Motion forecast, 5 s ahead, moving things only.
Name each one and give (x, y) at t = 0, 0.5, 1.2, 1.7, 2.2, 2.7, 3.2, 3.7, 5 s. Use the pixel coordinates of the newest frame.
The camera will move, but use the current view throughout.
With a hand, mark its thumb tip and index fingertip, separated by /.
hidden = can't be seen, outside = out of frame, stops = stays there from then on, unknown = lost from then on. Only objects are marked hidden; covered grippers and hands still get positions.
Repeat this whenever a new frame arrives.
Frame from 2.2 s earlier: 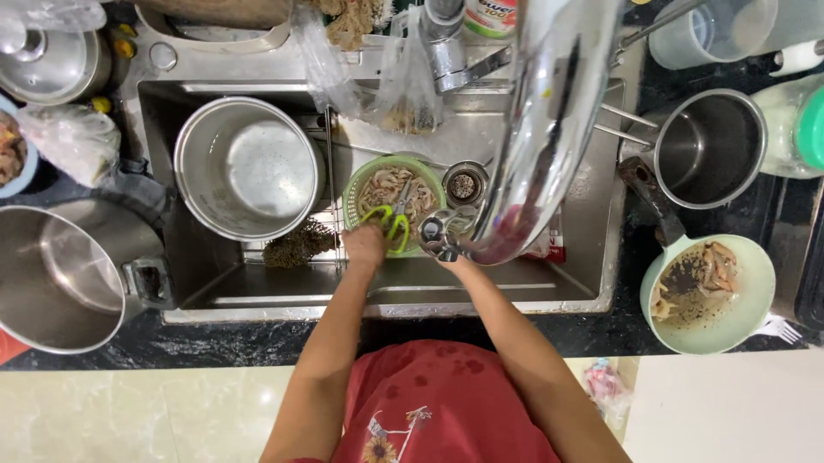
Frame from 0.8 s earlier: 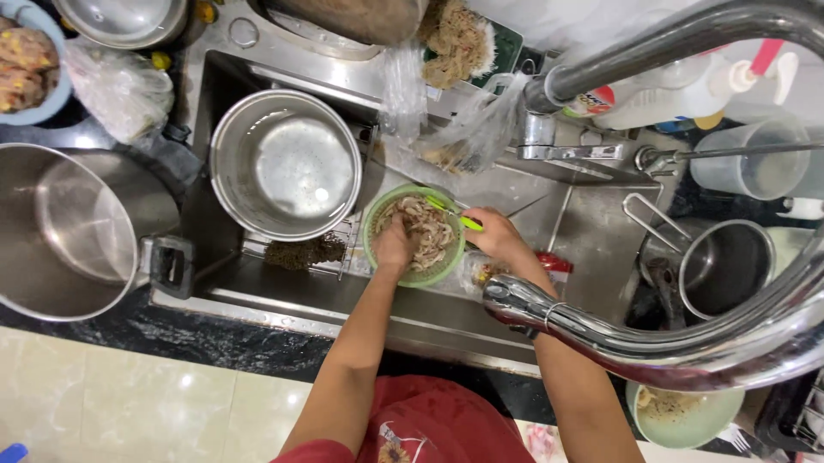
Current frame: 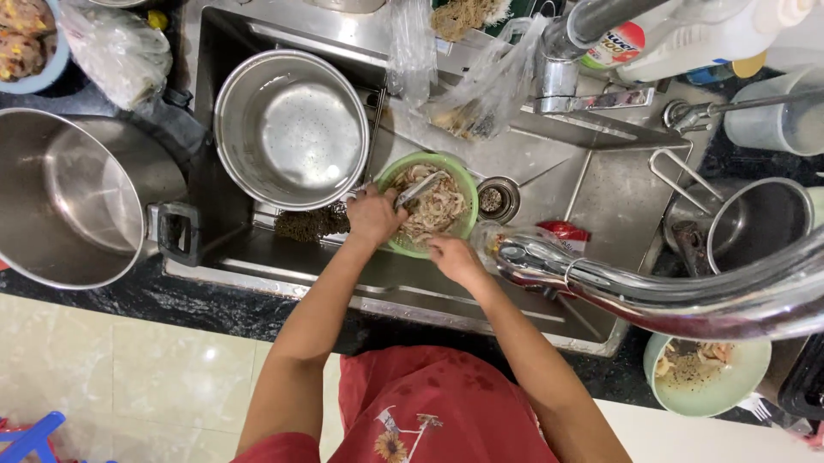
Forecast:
small raw shrimp: hidden hidden hidden (431, 227) (419, 243) (445, 231) (469, 242) (471, 239) (495, 253)
left hand: (406, 210)/(396, 197) (401, 228)/(402, 223) (411, 240)/(411, 243) (420, 222)/(421, 221) (409, 227)/(407, 221) (435, 237)/(441, 223) (456, 243)/(453, 233) (469, 245)/(471, 236) (484, 254)/(482, 244)
right hand: (436, 248)/(431, 239) (446, 229)/(441, 223) (441, 243)/(443, 233) (438, 227)/(439, 222) (428, 260)/(424, 248) (454, 235)/(450, 226) (480, 248)/(485, 242) (522, 249)/(526, 242) (514, 259)/(516, 254)

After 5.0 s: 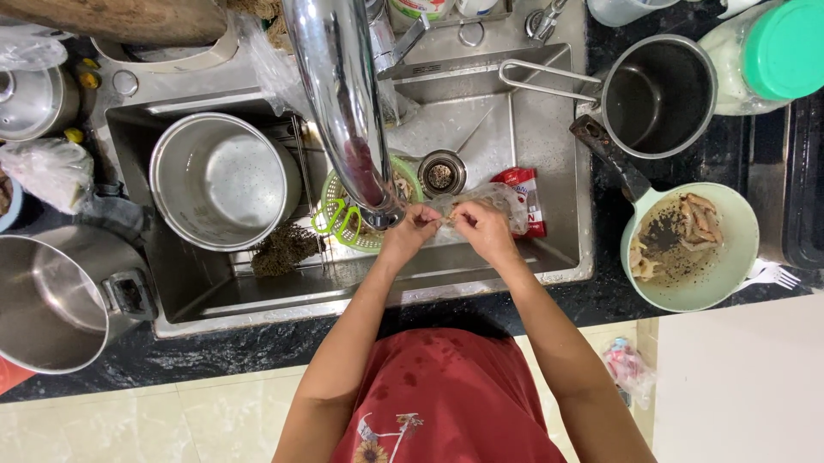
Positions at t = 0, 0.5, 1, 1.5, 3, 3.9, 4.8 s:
small raw shrimp: (444, 220) (444, 219) (445, 220) (445, 216) (450, 213) (468, 207) hidden
left hand: (438, 225)/(435, 218) (440, 224)/(439, 217) (443, 224)/(441, 217) (442, 221)/(441, 214) (441, 218)/(441, 212) (467, 211)/(467, 203) (343, 231)/(341, 226)
right hand: (459, 218)/(459, 212) (455, 224)/(453, 213) (456, 218)/(458, 213) (475, 212)/(475, 206) (467, 214)/(467, 210) (479, 213)/(478, 208) (486, 216)/(480, 202)

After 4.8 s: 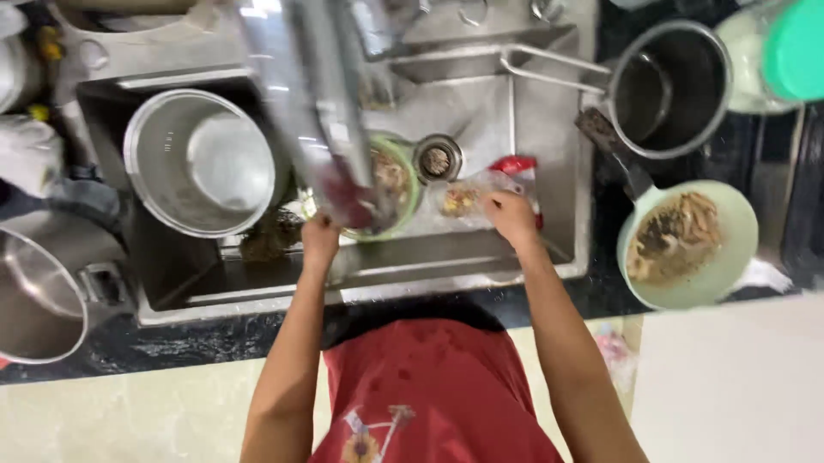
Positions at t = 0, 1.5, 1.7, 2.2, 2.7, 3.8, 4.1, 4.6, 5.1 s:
handful of peeled shrimp: (639, 264) (639, 264) (639, 264) (639, 264) (623, 257) (624, 262) (686, 235) (618, 123) (618, 123)
left hand: (339, 224)/(338, 219) (437, 81)/(422, 50) (432, 64)/(418, 32) (379, 107)/(368, 77) (406, 155)/(410, 139) (411, 170)/(420, 160) (404, 171)/(412, 161) (385, 177)/(393, 167) (422, 177)/(431, 168)
right hand: (487, 214)/(482, 200) (465, 165)/(466, 171) (468, 171)/(470, 171) (561, 231)/(564, 214) (651, 249)/(653, 232) (638, 239)/(625, 251) (716, 214)/(696, 229) (647, 121)/(649, 112) (611, 284)/(611, 268)

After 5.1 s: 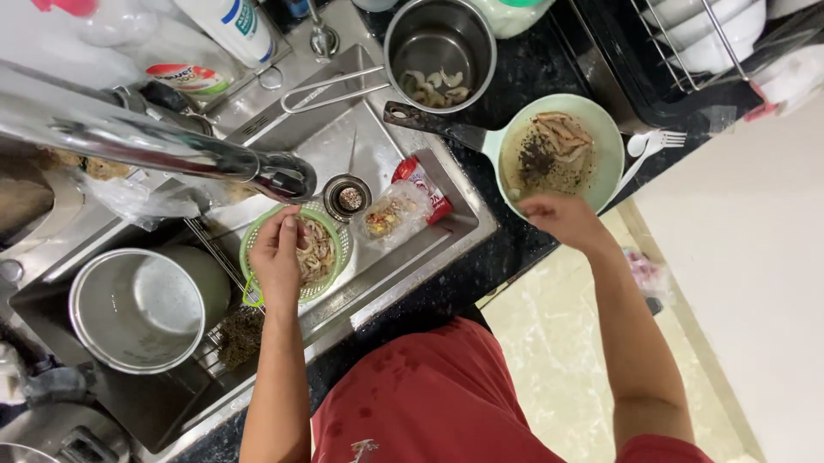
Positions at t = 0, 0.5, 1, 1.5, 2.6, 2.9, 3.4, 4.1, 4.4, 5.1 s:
curved chrome faucet spout: (116, 135) (116, 135) (224, 95) (179, 63) (183, 131) stops
small raw shrimp: hidden hidden hidden hidden (288, 265) (293, 251) (300, 248) (337, 223) (351, 218) (339, 229)
left hand: (291, 221)/(297, 209) (251, 262)/(256, 255) (317, 262)/(318, 250) (318, 252)/(314, 246) (271, 279)/(283, 276) (276, 269)/(277, 257) (291, 257)/(289, 245) (334, 231)/(333, 220) (346, 227)/(341, 218) (331, 239)/(330, 227)
right hand: (530, 216)/(524, 202) (519, 222)/(521, 199) (499, 133)/(498, 126) (397, 120)/(389, 100) (303, 258)/(295, 255) (306, 250)/(301, 244) (316, 249)/(304, 229) (349, 226)/(343, 218) (361, 216)/(356, 211) (378, 225)/(367, 206)

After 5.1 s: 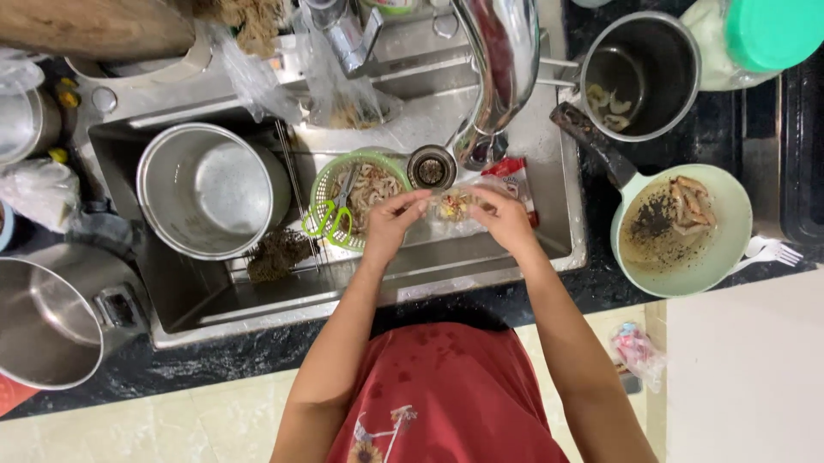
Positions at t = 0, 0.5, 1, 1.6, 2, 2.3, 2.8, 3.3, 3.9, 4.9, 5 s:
right hand: (470, 208)/(467, 184) (451, 199)/(450, 192) (450, 209)/(447, 198) (461, 204)/(453, 197) (453, 206)/(453, 198) (459, 203)/(461, 196) (471, 204)/(468, 195) (457, 208)/(457, 201) (468, 202)/(469, 194) stops

